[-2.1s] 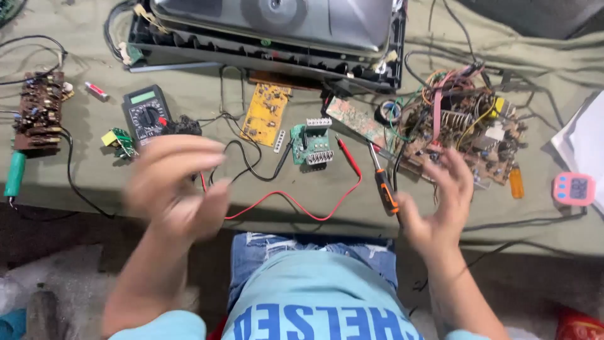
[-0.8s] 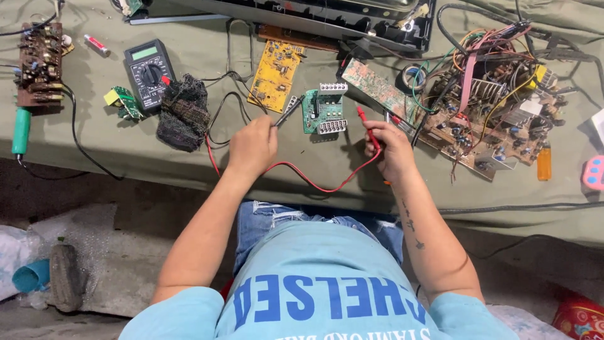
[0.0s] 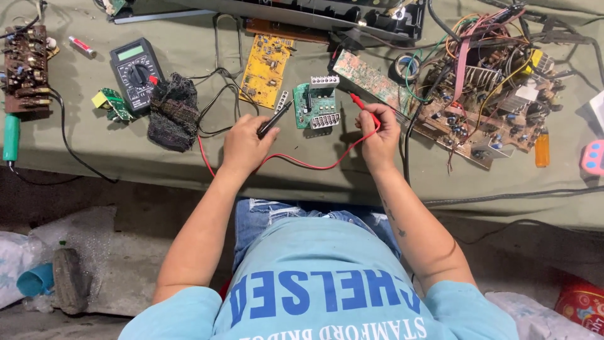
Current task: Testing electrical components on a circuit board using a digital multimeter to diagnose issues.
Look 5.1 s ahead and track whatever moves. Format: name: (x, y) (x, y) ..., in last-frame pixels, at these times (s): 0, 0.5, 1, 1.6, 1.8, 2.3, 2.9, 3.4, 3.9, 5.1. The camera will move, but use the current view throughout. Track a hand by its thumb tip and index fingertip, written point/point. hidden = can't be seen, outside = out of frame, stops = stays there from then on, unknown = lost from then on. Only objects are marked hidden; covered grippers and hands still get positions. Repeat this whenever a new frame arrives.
black multimeter probe: (273, 121) (289, 101) (296, 105) (300, 110) (300, 111) (300, 112) (304, 109) (333, 108) (331, 100) (324, 99)
red multimeter probe: (363, 108) (349, 99) (344, 102) (349, 103) (350, 106) (351, 107) (352, 107) (365, 114) (358, 100) (354, 113)
left hand: (276, 130)/(269, 120) (287, 108)/(287, 103) (295, 112)/(294, 108) (296, 113)/(296, 110) (296, 114)/(295, 109) (297, 114)/(297, 109) (297, 110)/(298, 107) (322, 104)/(326, 100) (304, 104)/(293, 84) (137, 71)/(131, 70)
right hand: (363, 111)/(365, 108) (364, 86)/(358, 98) (342, 96)/(341, 103) (336, 98)/(341, 98) (343, 97)/(345, 99) (342, 98)/(340, 102) (348, 96)/(343, 96) (344, 105)/(344, 89) (361, 93)/(351, 92) (358, 103)/(353, 104)

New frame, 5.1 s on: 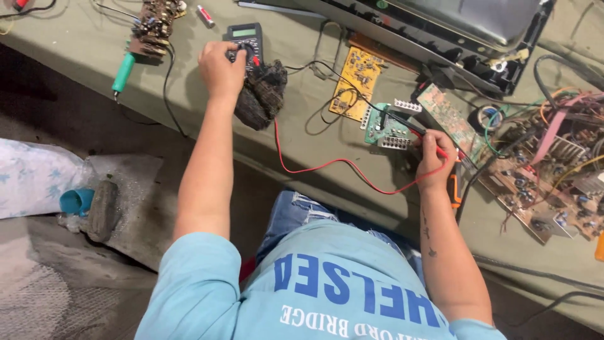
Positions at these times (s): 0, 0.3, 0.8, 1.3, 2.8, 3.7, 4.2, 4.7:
black multimeter probe: (403, 122) (396, 129) (397, 129) (397, 128) (365, 113) (362, 124) (374, 131) (374, 126)
red multimeter probe: (429, 144) (425, 139) (425, 141) (426, 139) (420, 144) (431, 136) (422, 134) (419, 135)
left hand: (242, 50)/(238, 47) (251, 49)/(243, 51) (249, 53)/(246, 54) (247, 48)/(242, 45) (380, 116)/(382, 113) (374, 119)/(376, 123) (391, 129)/(386, 128) (388, 123)/(388, 125)
right hand: (429, 136)/(422, 136) (427, 136)/(423, 134) (427, 136)/(422, 135) (426, 135)/(422, 133) (422, 136)/(412, 138) (433, 128)/(427, 131) (426, 124)/(417, 130) (424, 124)/(414, 133)

